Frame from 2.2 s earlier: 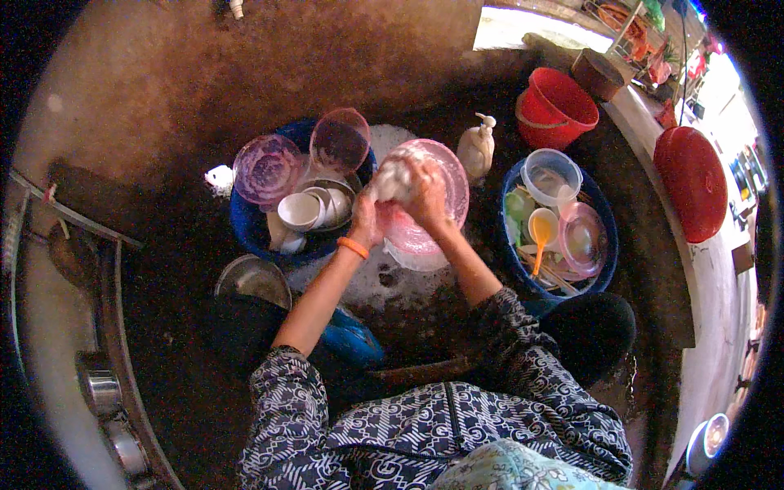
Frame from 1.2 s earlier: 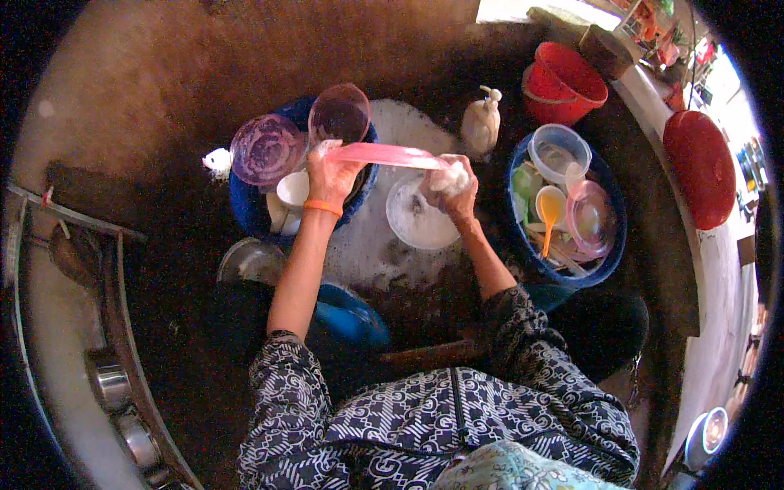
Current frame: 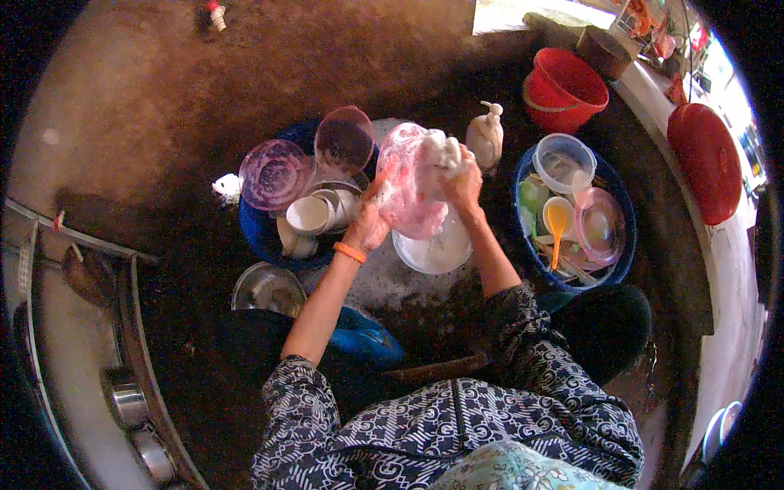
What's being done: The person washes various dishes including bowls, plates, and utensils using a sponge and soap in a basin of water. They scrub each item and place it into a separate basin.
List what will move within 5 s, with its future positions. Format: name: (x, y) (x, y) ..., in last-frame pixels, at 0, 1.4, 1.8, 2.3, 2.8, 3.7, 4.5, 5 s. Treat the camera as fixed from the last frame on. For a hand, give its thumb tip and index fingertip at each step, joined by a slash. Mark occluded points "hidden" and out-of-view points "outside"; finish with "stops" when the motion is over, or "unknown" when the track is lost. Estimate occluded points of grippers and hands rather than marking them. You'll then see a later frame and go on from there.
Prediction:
pink plastic lid: (412, 180) (419, 207) (416, 165) (419, 170) (419, 188) (388, 178) (429, 184) (426, 205)
soapy white dishcloth: (440, 159) (410, 162) (468, 166) (470, 158) (405, 170) (432, 183) (468, 165) (433, 173)
left hand: (380, 179)/(394, 163) (398, 205)/(405, 177) (381, 179)/(392, 154) (385, 185)/(396, 158) (386, 189)/(397, 179) (353, 162)/(379, 160) (385, 175)/(405, 162) (391, 188)/(405, 182)
right hand: (434, 164)/(449, 145) (411, 178)/(421, 148) (454, 165)/(466, 158) (463, 149)/(470, 145) (406, 185)/(415, 157) (428, 187)/(432, 169) (459, 168)/(480, 150) (426, 181)/(441, 156)

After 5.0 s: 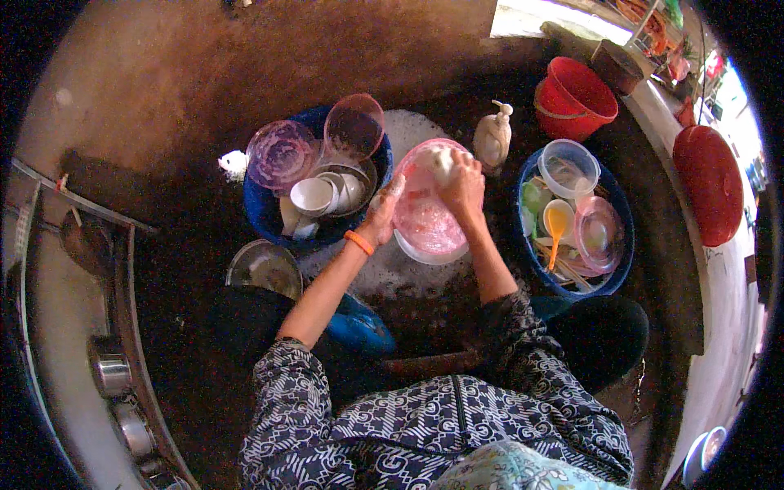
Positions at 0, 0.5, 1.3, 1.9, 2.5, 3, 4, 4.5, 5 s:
pink plastic lid: (432, 197) (297, 138) (286, 154) stops
pink plastic lid: (598, 234) (598, 234) (596, 230) (511, 109) (398, 179) (430, 184) (418, 197) (404, 187) (409, 188)
soapy white dishcloth: (442, 165) (434, 226) (434, 226) (434, 226) (430, 237) (378, 188) (419, 203) (443, 197) (426, 234)
left hand: (398, 176)/(412, 173) (272, 148)/(285, 139) (325, 164)/(337, 168) (371, 153)/(378, 138) (354, 177)/(350, 162) (368, 181)/(380, 171) (372, 174)/(383, 164) (362, 173)/(369, 163) (376, 180)/(375, 166)
right hand: (434, 174)/(451, 151) (436, 224)/(447, 205) (576, 232)/(575, 228) (473, 162)/(467, 159) (423, 251)/(428, 234) (385, 200)/(392, 167) (421, 223)/(425, 199) (434, 215)/(445, 194) (424, 242)/(425, 226)

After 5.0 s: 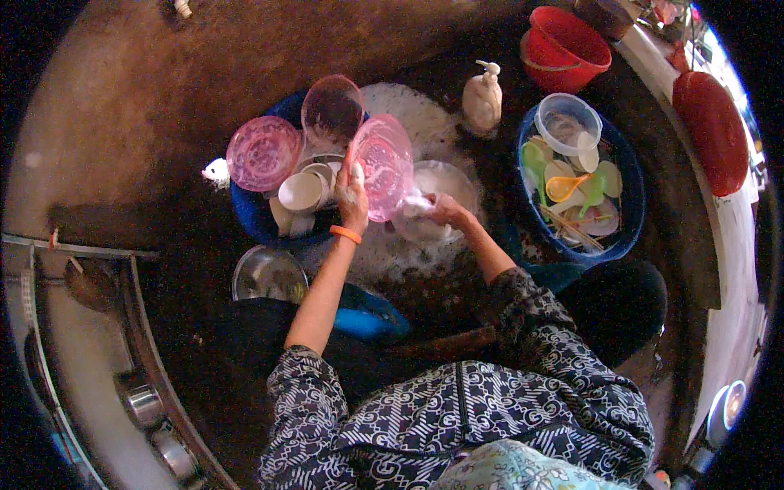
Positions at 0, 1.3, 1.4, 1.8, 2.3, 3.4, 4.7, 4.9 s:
pink plastic lid: (380, 168) (393, 163) (386, 161) (417, 193) (401, 180) (362, 155) (412, 178) (407, 174)
soapy white dishcloth: (416, 207) (424, 157) (408, 179) (394, 131) (443, 174) (426, 210) (395, 142) (446, 136)
left hand: (354, 162)/(352, 148) (352, 152)/(368, 143) (347, 149)/(361, 140) (372, 160)/(386, 152) (357, 144)/(357, 133) (340, 150)/(350, 138) (381, 177)/(391, 164) (375, 164)/(390, 150)
right hand: (416, 215)/(416, 198) (414, 179)/(426, 154) (400, 199)/(411, 174) (401, 160)/(406, 121) (436, 161)/(439, 161) (428, 227)/(425, 204) (402, 147)/(403, 117) (448, 128)/(449, 114)

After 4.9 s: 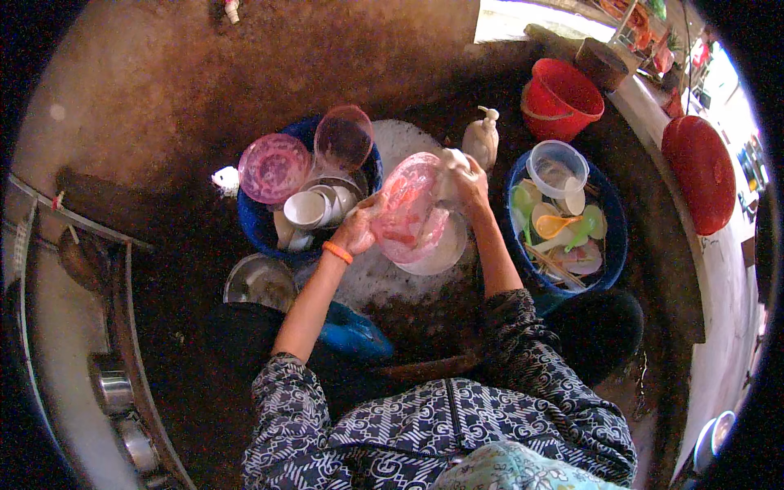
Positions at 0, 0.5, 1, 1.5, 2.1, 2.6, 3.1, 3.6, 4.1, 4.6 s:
pink plastic lid: (410, 207) (399, 183) (399, 179) (401, 182) (407, 213) (396, 180) (396, 182) (413, 199) (258, 167) (262, 175)
soapy white dishcloth: (450, 175) (377, 207) (446, 188) (450, 176) (412, 174) (463, 200) (376, 223) (450, 190) (419, 243) (419, 243)
left hand: (382, 194)/(397, 182) (370, 189)/(378, 167) (363, 178)/(381, 160) (362, 184)/(378, 164) (376, 201)/(392, 190) (349, 177)/(354, 165) (361, 189)/(375, 180) (374, 189)/(388, 176) (253, 181)/(242, 178) (266, 206)/(255, 201)
right hand: (452, 168)/(454, 154) (383, 219)/(382, 192) (441, 181)/(452, 169) (448, 174)/(456, 163) (421, 177)/(426, 154) (464, 180)/(458, 175) (377, 233)/(373, 208) (448, 194)/(459, 174) (432, 220)/(437, 207) (545, 210)/(543, 212)

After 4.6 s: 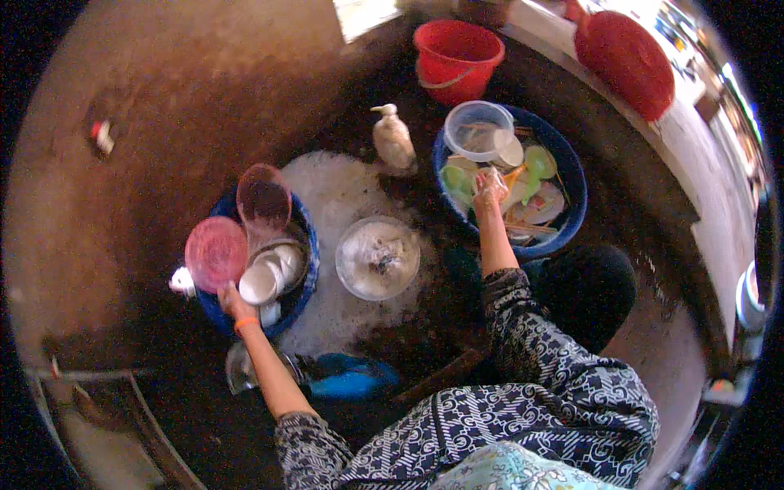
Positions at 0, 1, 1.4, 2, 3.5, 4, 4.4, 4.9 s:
soapy white dishcloth: (381, 257) (381, 257) (389, 249) (343, 193) (376, 236) (385, 224) (373, 208) (376, 209)
clear round plastic container: (479, 131) (344, 167) (328, 203) (375, 206) (367, 207) (380, 207) (380, 217) (371, 213)
left hand: (232, 281)/(222, 280) (338, 213)/(320, 198) (312, 219)/(288, 207) (340, 222)/(330, 211) (350, 211)/(332, 195) (349, 205)/(342, 194) (356, 223)/(352, 201) (349, 210)/(338, 193)
right hand: (490, 164)/(489, 167) (371, 190)/(365, 189) (383, 267)/(377, 246) (339, 209)/(345, 187) (349, 244)/(336, 219) (363, 222)/(356, 208) (378, 216)/(361, 204) (368, 223)/(358, 196)

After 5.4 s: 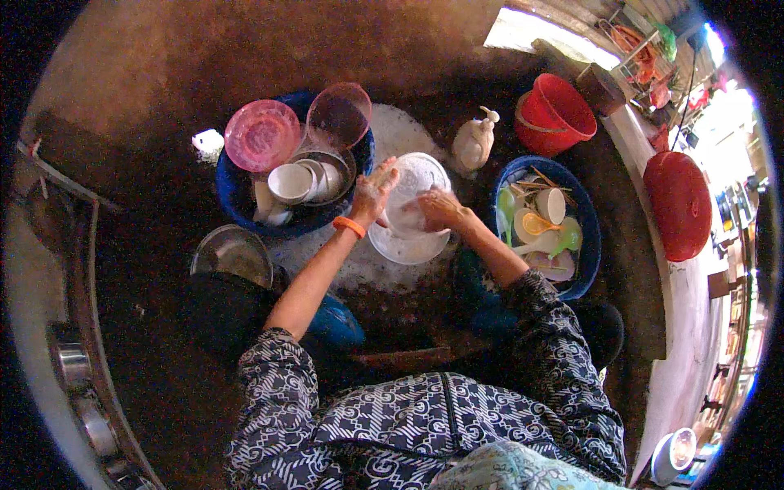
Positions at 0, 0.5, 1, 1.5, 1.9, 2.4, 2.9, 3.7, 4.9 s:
soapy white dishcloth: (416, 211) (445, 164) (431, 171) (405, 180) (428, 193) (427, 179) (426, 176) (417, 204) (417, 178)
clear round plastic container: (415, 195) (411, 183) (428, 180) (424, 173) (433, 194) (419, 200) (429, 192) (426, 211) (397, 186)
left hand: (396, 179)/(395, 162) (397, 177)/(391, 157) (411, 176)/(408, 153) (402, 173)/(389, 152) (413, 182)/(409, 160) (403, 188)/(405, 169) (407, 183)/(400, 163) (407, 203)/(405, 182) (368, 161)/(387, 167)
right hand: (422, 220)/(407, 204) (437, 174)/(451, 151) (429, 184)/(431, 157) (411, 193)/(401, 170) (409, 193)/(417, 180) (424, 202)/(414, 177) (412, 176)/(429, 161) (408, 206)/(412, 196) (419, 189)/(413, 167)

